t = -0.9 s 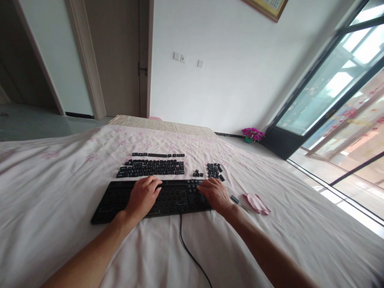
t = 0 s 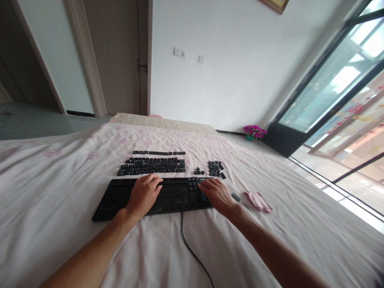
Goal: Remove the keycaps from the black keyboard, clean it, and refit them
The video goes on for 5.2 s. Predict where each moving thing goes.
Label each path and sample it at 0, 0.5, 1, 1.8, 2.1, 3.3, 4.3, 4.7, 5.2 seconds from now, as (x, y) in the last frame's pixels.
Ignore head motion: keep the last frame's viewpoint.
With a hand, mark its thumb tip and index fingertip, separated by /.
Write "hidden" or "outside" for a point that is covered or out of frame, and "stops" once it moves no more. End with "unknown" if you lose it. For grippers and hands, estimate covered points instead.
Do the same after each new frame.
left hand: (160, 185)/(164, 182) (160, 185)/(164, 182) (160, 185)/(164, 182) (210, 196)/(204, 178) (209, 203)/(203, 183) (153, 196)/(153, 181) stops
right hand: (202, 191)/(198, 188) (204, 193)/(198, 188) (218, 190)/(204, 182) (217, 189)/(211, 178) (216, 187)/(211, 178) (214, 188)/(209, 181) (199, 170)/(199, 167) (199, 169)/(198, 167) (199, 172)/(196, 169)

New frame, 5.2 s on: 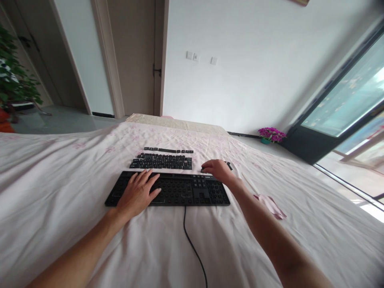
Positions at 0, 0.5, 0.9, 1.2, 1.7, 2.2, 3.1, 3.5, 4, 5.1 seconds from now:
black arrow keycap: (202, 166) (201, 192) stops
right hand: (205, 171)/(202, 168) (205, 193)/(201, 194) (204, 195)/(203, 199) (205, 194)/(201, 195) (204, 194)/(203, 197) (205, 196)/(205, 200) (208, 200)/(200, 194) (204, 197)/(201, 197) (205, 196)/(203, 199) (204, 195)/(201, 195)

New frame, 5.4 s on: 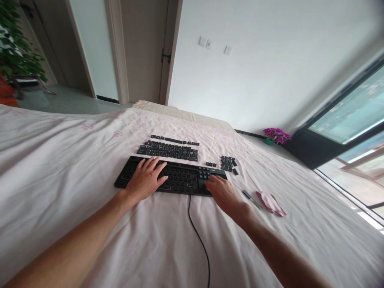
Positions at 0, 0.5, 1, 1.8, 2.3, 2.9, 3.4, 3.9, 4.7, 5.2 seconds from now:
black arrow keycap: (208, 164) (208, 164) (208, 164) (206, 164) (202, 166) (203, 190) stops
right hand: (209, 187)/(209, 192) (217, 197)/(204, 186) (212, 162)/(210, 163) (208, 164)/(208, 164) (204, 167)/(203, 167) (204, 192)/(205, 193) (204, 192)/(206, 196) (205, 192)/(203, 193) (204, 190)/(208, 196) (209, 196)/(201, 192)

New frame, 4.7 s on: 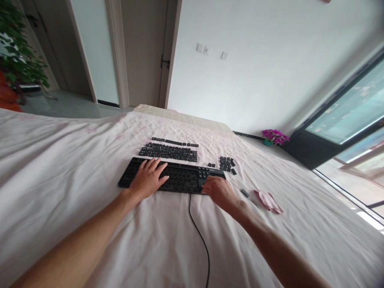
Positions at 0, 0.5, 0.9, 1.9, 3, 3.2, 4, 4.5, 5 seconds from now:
black arrow keycap: (210, 165) (210, 165) (210, 165) (210, 164) (207, 187) stops
right hand: (204, 188)/(208, 194) (208, 194)/(201, 190) (211, 191)/(203, 191) (211, 164)/(210, 164) (209, 189)/(207, 188) (209, 191)/(207, 189) (208, 190)/(210, 195) (214, 197)/(205, 192) (219, 165)/(216, 164)

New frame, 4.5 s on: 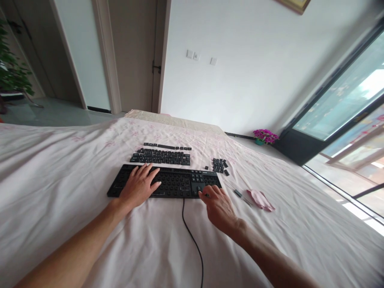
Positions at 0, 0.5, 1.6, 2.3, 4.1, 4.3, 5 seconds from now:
black keyboard: (167, 182) (167, 182) (167, 182) (167, 182) (169, 182) (170, 181) (180, 169)
black arrow keycap: (206, 168) (206, 168) (207, 167) (205, 190) (205, 194) stops
right hand: (208, 200)/(198, 196) (212, 167)/(209, 167) (208, 168)/(207, 166) (205, 194)/(207, 195) (222, 186)/(218, 175) (223, 178)/(217, 174) (219, 157)/(217, 159)

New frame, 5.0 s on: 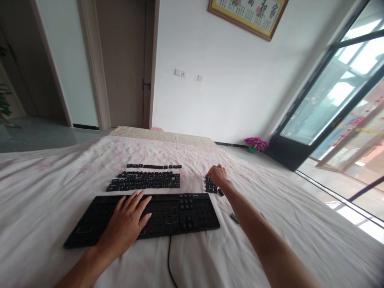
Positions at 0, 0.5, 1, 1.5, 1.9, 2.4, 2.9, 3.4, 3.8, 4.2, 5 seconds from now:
black numpad keycap: (207, 176) (206, 175) (207, 176) (206, 175) (177, 190) (161, 207) (160, 207) (160, 208) (160, 209) (163, 205) (162, 213)
right hand: (210, 174)/(208, 176) (207, 175)/(207, 175) (207, 176)/(208, 175) (206, 175)/(207, 176) (179, 190)/(177, 188) (163, 208)/(159, 206) (163, 210)/(160, 205) (164, 210)/(160, 206) (164, 211)/(160, 206) (163, 207)/(162, 206) unknown

